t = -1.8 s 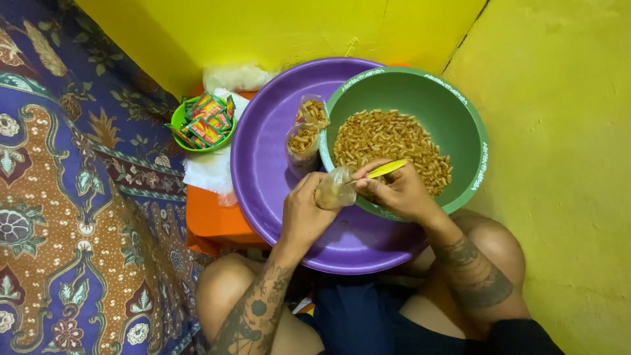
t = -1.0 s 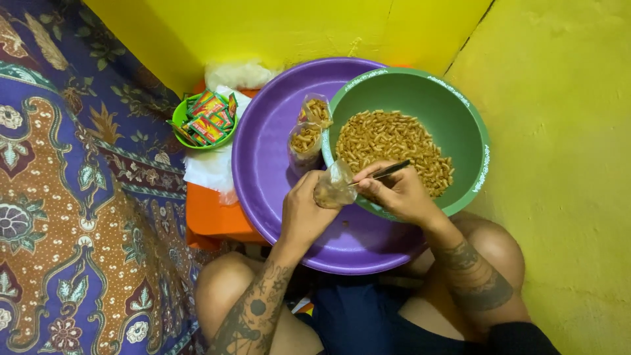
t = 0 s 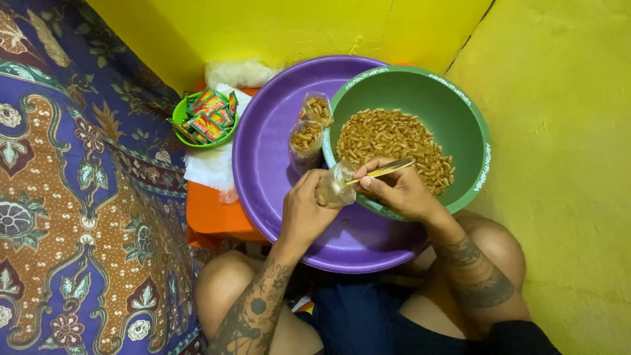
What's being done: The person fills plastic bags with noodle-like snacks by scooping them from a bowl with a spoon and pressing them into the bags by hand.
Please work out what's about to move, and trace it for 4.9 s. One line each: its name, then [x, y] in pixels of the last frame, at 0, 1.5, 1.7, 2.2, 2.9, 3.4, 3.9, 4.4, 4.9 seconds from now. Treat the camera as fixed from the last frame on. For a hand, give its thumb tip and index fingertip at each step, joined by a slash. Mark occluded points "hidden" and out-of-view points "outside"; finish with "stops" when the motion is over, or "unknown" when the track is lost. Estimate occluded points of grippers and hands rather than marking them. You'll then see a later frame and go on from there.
clear plastic bag of snacks: [335, 187] [340, 189] [327, 179] [308, 168] [329, 177] [339, 181] stops
metal spoon: [371, 175] [401, 159] [416, 138] [407, 140] [441, 130] [392, 156] [378, 174] stops
left hand: [341, 199]/[333, 182] [350, 217]/[340, 182] [343, 204]/[328, 173] [342, 192]/[320, 176] [350, 200]/[326, 177] [357, 209]/[337, 182] [352, 204]/[333, 180] [346, 198]/[332, 178] [348, 199]/[336, 180]
right hand: [361, 181]/[357, 174] [386, 153]/[377, 153] [429, 126]/[404, 137] [411, 133]/[404, 154] [456, 111]/[435, 131] [392, 147]/[376, 152] [373, 177]/[362, 179] stops

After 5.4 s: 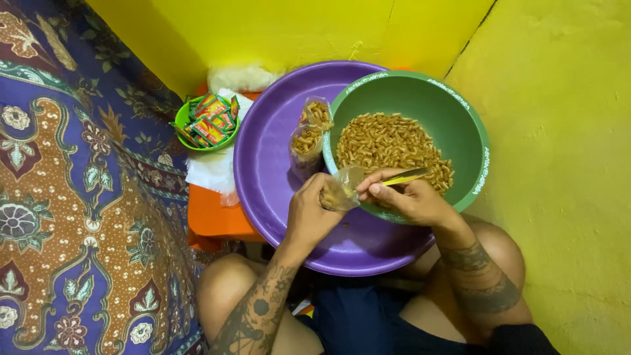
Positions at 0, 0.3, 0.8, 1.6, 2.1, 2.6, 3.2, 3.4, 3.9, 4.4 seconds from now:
left hand: [349, 203]/[334, 194] [349, 203]/[336, 191] [347, 202]/[336, 186] [354, 204]/[345, 187] [347, 202]/[335, 183] stops
right hand: [371, 190]/[361, 188] [364, 189]/[355, 187] [359, 186]/[353, 184] [362, 184]/[362, 179] [388, 167]/[376, 173] [374, 175]/[366, 182] [375, 176]/[364, 183] [372, 178]/[364, 183] [369, 178]/[361, 182] [376, 174]/[366, 177]

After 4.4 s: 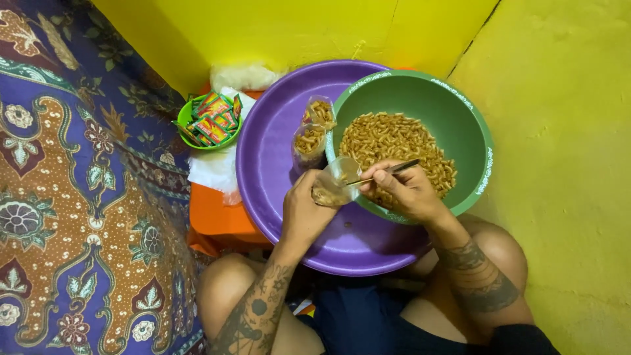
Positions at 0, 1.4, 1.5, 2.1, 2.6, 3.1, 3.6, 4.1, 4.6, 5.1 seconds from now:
clear plastic bag of snacks: [335, 183] [337, 186] [337, 186] [349, 197] [352, 191] [332, 180] [322, 173] [326, 173] [333, 175] [342, 187]
metal spoon: [374, 177] [389, 169] [398, 160] [376, 155] [387, 147] [403, 144] [406, 146] [416, 141] [428, 138] [410, 155]
left hand: [344, 199]/[331, 185] [343, 198]/[331, 184] [345, 199]/[333, 185] [347, 207]/[342, 189] [345, 215]/[342, 185] [343, 205]/[331, 178] [345, 190]/[320, 170] [345, 191]/[321, 172] [340, 196]/[325, 174] [344, 210]/[336, 187]
right hand: [375, 173]/[365, 175] [395, 164]/[380, 164] [417, 156]/[401, 152] [369, 183]/[368, 175] [374, 169]/[374, 161] [406, 145]/[393, 133] [408, 136]/[406, 162] [428, 125]/[410, 138] [448, 120]/[426, 132] [427, 136]/[403, 151]

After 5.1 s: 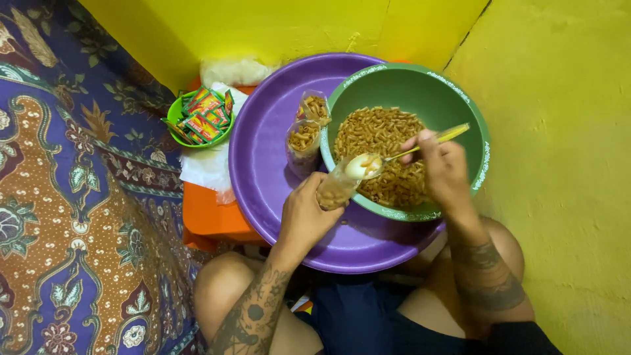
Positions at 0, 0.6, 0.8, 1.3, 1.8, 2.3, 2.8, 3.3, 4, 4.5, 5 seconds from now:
metal spoon: [407, 152] [376, 172] [386, 163] [386, 161] [380, 164] [380, 163] [384, 161] [390, 159] [376, 166] stops
left hand: [340, 208]/[332, 184] [351, 206]/[335, 181] [350, 203]/[334, 182] [348, 201]/[333, 183] [341, 200]/[329, 180] [338, 196]/[327, 177] stops
right hand: [424, 132]/[400, 148] [370, 178]/[362, 176] [381, 165]/[373, 167] [382, 163]/[372, 164] [373, 164]/[365, 164] [377, 163]/[367, 164] [387, 158]/[371, 162] [397, 153]/[380, 158] [378, 160]/[365, 166] [376, 160]/[360, 167] [382, 159]/[361, 164]

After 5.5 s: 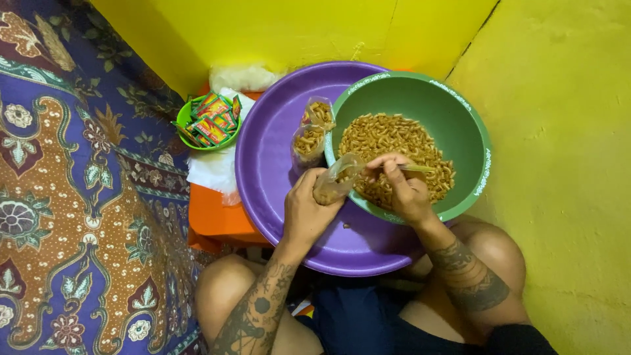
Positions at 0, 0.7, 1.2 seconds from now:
right hand: [388, 161]/[369, 164] [383, 165]/[361, 164] [368, 172]/[357, 173]

